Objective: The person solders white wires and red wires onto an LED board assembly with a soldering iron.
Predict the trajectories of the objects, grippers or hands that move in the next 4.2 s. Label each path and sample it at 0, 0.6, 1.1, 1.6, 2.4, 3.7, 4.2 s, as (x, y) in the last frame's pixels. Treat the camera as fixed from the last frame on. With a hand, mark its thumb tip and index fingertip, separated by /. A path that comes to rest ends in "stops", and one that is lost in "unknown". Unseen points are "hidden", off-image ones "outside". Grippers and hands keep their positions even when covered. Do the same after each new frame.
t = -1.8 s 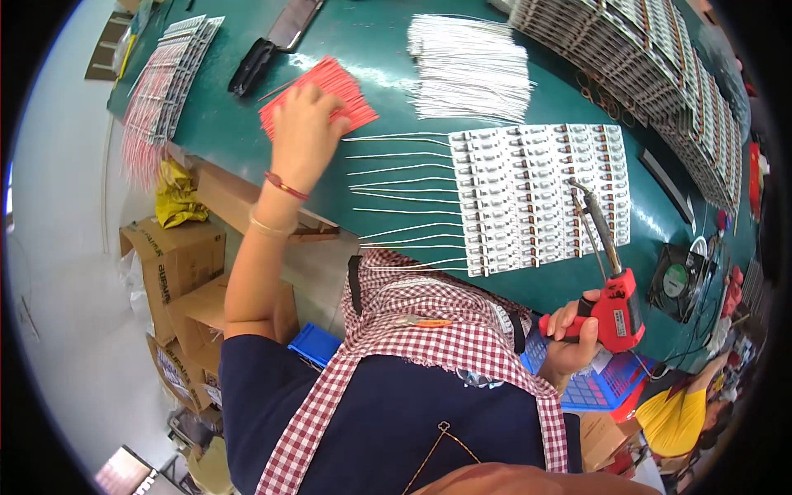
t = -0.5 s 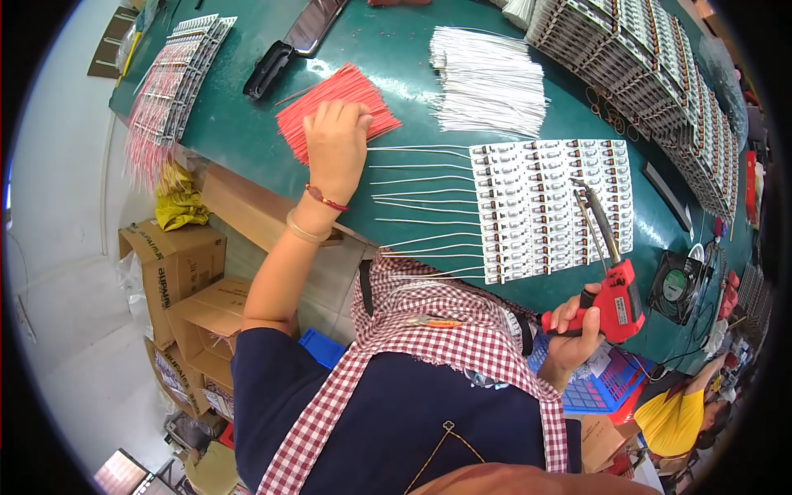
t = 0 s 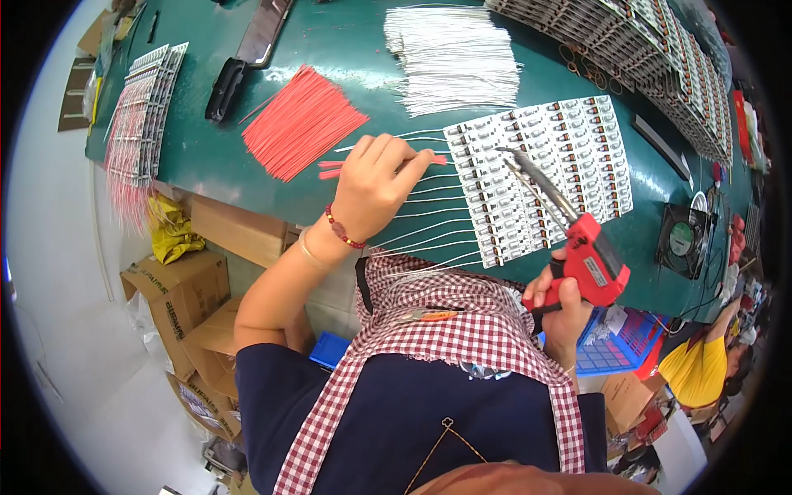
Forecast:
red soldering gun: (592, 256) (542, 235) (539, 247) (549, 250) (559, 251) (556, 250) (594, 276)
small bunch of red wires: (381, 165) (388, 153) (388, 154) (388, 155) (394, 142) (262, 119) (438, 186)
left hand: (408, 164)/(426, 149) (421, 157)/(437, 139) (424, 157)/(435, 141) (422, 161)/(437, 141) (425, 144)/(427, 136) (279, 132)/(289, 113) (463, 205)/(478, 187)
right hand: (571, 279)/(560, 246) (512, 261)/(512, 250) (505, 271)/(509, 264) (516, 270)/(521, 246) (526, 273)/(528, 246) (533, 271)/(537, 266) (570, 285)/(560, 266)

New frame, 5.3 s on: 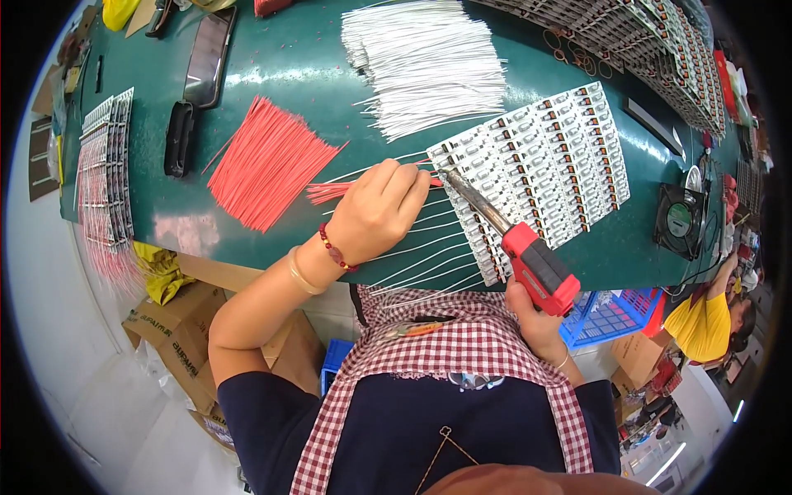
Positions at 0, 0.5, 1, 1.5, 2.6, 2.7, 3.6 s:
red soldering gun: (535, 262) (546, 267) (546, 275) (552, 280) (554, 278) (554, 278) (546, 286)
small bunch of red wires: (369, 187) (369, 187) (381, 203) hidden (381, 203) (382, 201) (384, 210)
right hand: (502, 290)/(506, 280) (511, 290)/(509, 285) (513, 298)/(509, 290) (515, 300)/(512, 293) (516, 302)/(516, 291) (518, 303)/(520, 285) (517, 304)/(513, 305)

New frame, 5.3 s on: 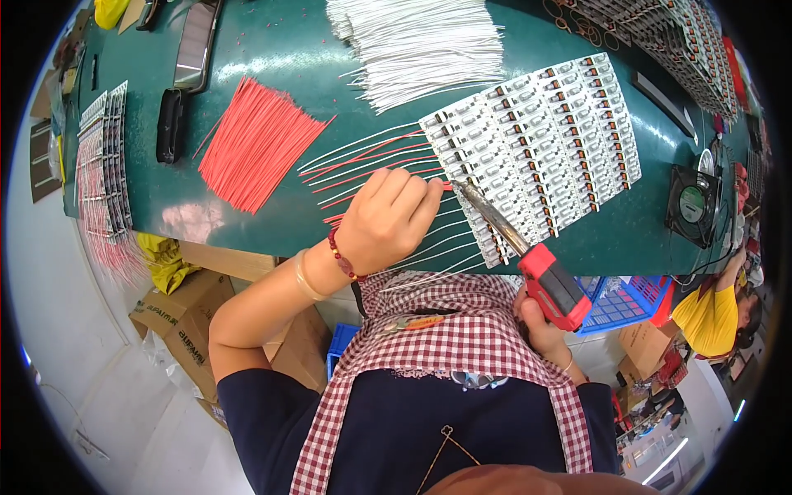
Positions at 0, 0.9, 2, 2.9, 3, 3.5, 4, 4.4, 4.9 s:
red soldering gun: (549, 282) (563, 290) (552, 290) (552, 290) (558, 294) (553, 290) (562, 295) stops
small bunch of red wires: (386, 204) (385, 204) (390, 209) (391, 210) (391, 210) (391, 211) (391, 210) (387, 202) (397, 223)
left hand: (426, 200)/(434, 181) (425, 199)/(435, 182) (428, 208)/(441, 188) (433, 208)/(438, 191) (432, 207)/(441, 191) (431, 207)/(442, 190) (432, 206)/(437, 191) (436, 210)/(443, 195) (437, 221)/(443, 204)
right hand: (514, 304)/(514, 293) (536, 320)/(521, 293) (528, 318)/(517, 303) (528, 316)/(518, 304) (530, 319)/(520, 303) (523, 315)/(519, 298) (529, 316)/(522, 306) (533, 325)/(530, 284) (525, 322)/(521, 312)

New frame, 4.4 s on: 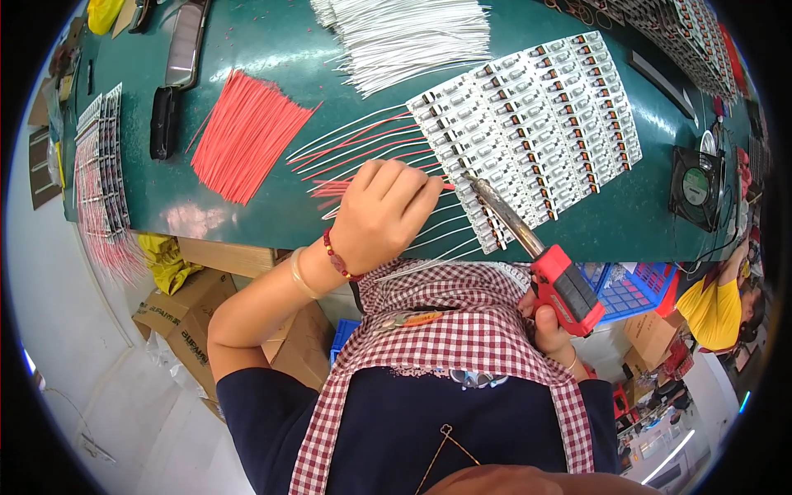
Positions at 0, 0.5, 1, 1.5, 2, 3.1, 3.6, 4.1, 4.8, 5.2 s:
red soldering gun: (564, 285) (559, 286) (564, 290) (562, 296) (555, 291) (560, 299) stops
small bunch of red wires: (377, 188) (389, 209) (391, 208) (391, 206) (396, 216) (400, 224) (399, 223) (395, 215) (402, 226) (402, 226)
left hand: (428, 195)/(435, 179) (430, 207)/(436, 188) (431, 207)/(436, 188) (437, 212)/(442, 196) (437, 214)/(441, 196) (439, 221)/(447, 205) (440, 217)/(449, 207) (438, 219)/(445, 205) (442, 224)/(454, 210) (441, 222)/(452, 210)
right hand: (534, 314)/(530, 271) (526, 311)/(522, 301) (533, 312)/(526, 301) (530, 318)/(526, 310) (525, 314)/(522, 309) (530, 321)/(527, 315) stops

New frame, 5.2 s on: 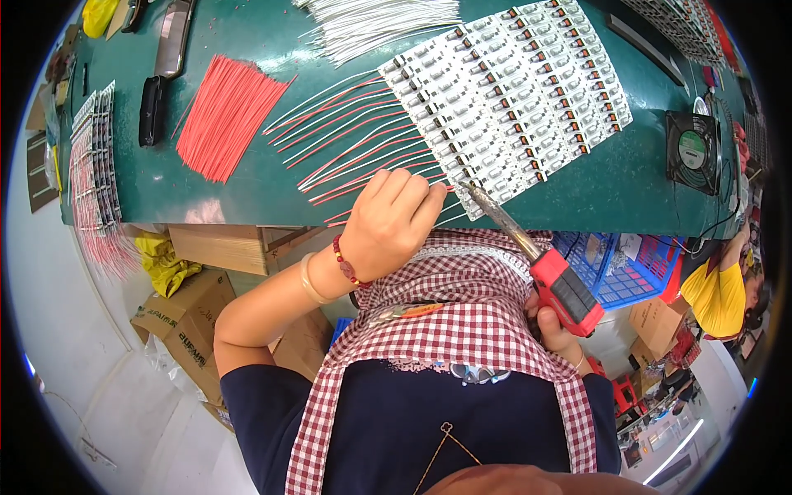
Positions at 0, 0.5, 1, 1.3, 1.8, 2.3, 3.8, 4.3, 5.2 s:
red soldering gun: (562, 287) (565, 284) (566, 286) (560, 288) (562, 288) (566, 285) (567, 273) (584, 258) (581, 259)
small bunch of red wires: (389, 205) (387, 205) (385, 197) (393, 210) (392, 207) (391, 204) (367, 186) stops
single red wire: hidden hidden hidden hidden hidden hidden hidden (261, 79) (302, 76)
left hand: (429, 200)/(440, 186) (429, 199)/(440, 183) (430, 196)/(434, 181) (428, 209)/(441, 194) (423, 202)/(441, 189) (424, 197)/(440, 185) (412, 180)/(419, 174) (269, 75)/(263, 78) (330, 98)/(328, 94)
right hand: (529, 311)/(529, 303) (531, 309)/(529, 301) (533, 309)/(532, 303) (530, 310)/(530, 304) (529, 309)/(529, 301) (532, 307)/(531, 300) (538, 300)/(535, 274) (563, 286)/(554, 246) (556, 283)/(546, 254)

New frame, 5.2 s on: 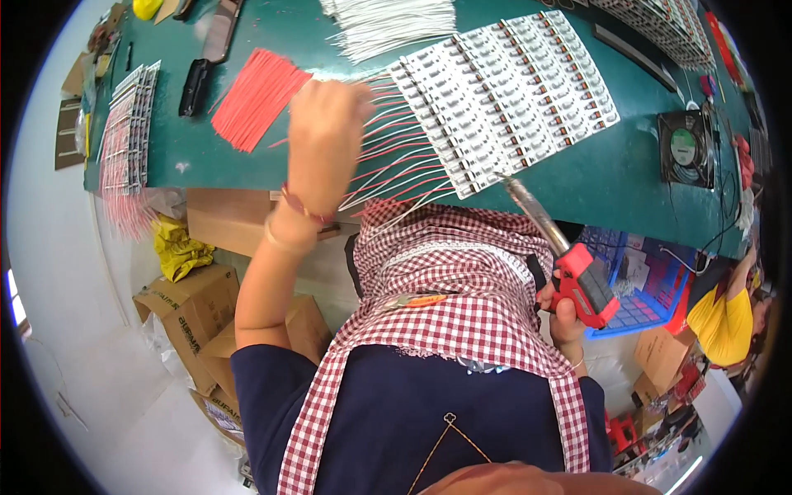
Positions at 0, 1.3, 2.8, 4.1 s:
red soldering gun: (583, 281) (552, 286) (615, 178) (647, 123)
white LED board panel: (507, 98) (507, 98) (479, 120) (481, 119)
single red wire: (346, 87) (395, 204) hidden hidden
left hand: (368, 109)/(367, 106) (437, 197)/(437, 191) (408, 59)/(409, 39) (332, 24)/(333, 7)
right hand: (558, 302)/(551, 276) (529, 301)/(527, 298) (619, 204)/(584, 181) (652, 141)/(623, 128)

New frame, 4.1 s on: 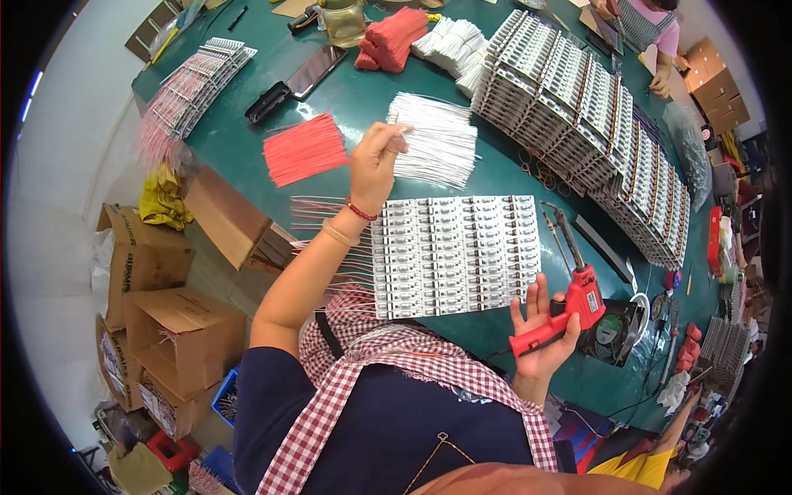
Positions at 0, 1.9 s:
left hand: (398, 135)/(406, 122) (451, 168)/(454, 168)

